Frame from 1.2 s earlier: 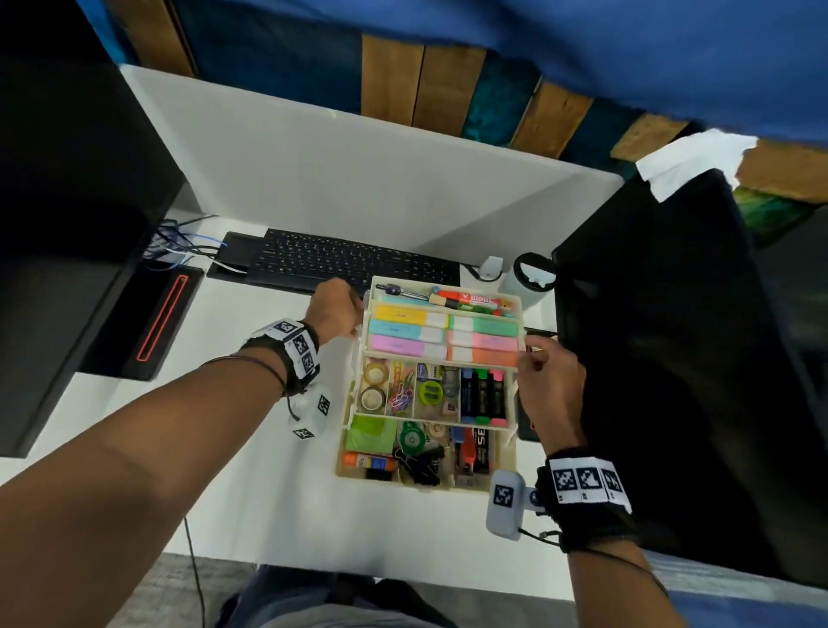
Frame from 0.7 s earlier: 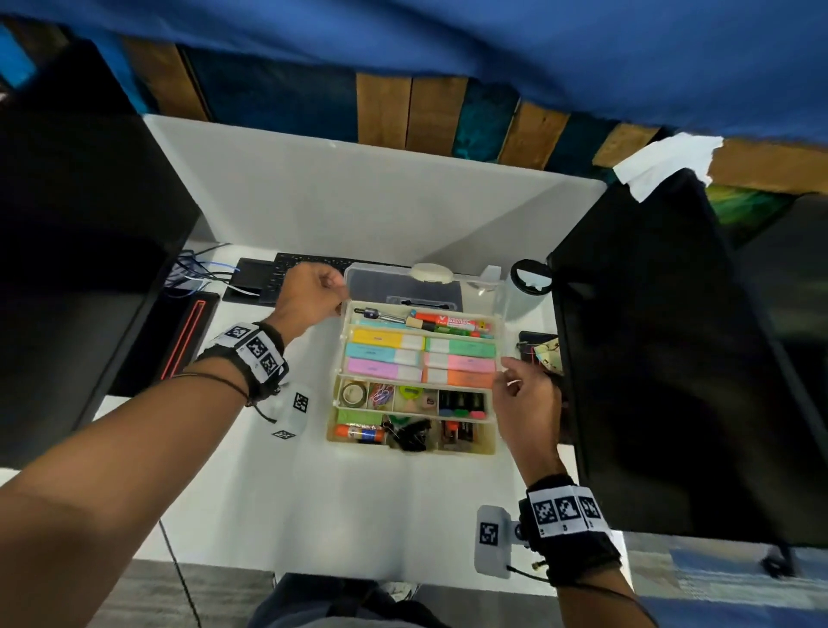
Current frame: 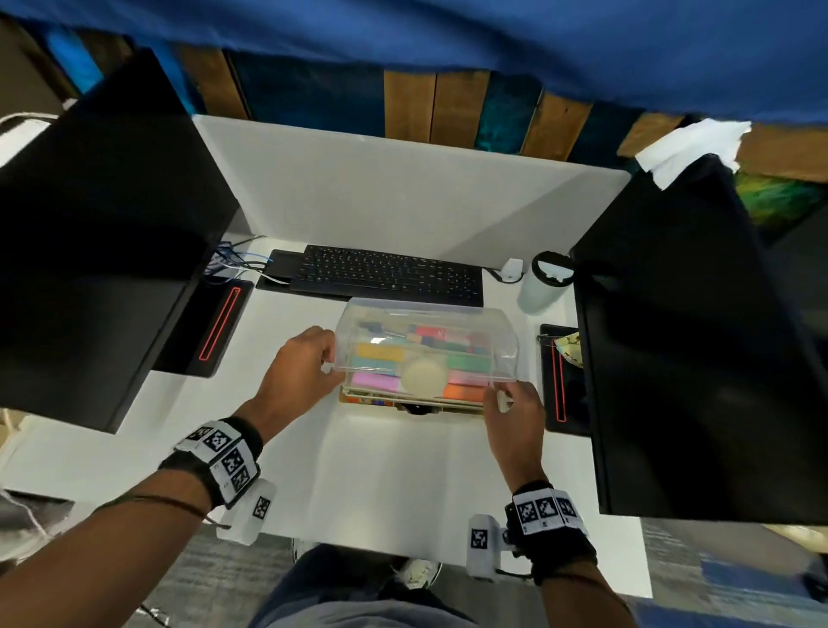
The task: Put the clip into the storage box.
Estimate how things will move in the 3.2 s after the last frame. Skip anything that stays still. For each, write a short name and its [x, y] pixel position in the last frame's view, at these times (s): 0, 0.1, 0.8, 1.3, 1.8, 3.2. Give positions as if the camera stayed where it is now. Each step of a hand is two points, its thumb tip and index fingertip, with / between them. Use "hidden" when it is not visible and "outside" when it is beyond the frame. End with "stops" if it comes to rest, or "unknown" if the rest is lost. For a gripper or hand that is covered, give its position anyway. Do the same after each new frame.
clear plastic storage box with stationery: [424, 357] [424, 359] [422, 369] [412, 335] [411, 329] [413, 316]
left hand: [342, 375]/[329, 366] [341, 381]/[326, 369] [360, 392]/[336, 394] [404, 376]/[389, 398] [412, 364]/[413, 373] [356, 322]/[356, 322]
right hand: [491, 388]/[492, 384] [492, 390]/[494, 381] [498, 379]/[490, 374] [482, 343]/[476, 354] [479, 337]/[479, 349] [490, 326]/[475, 340]

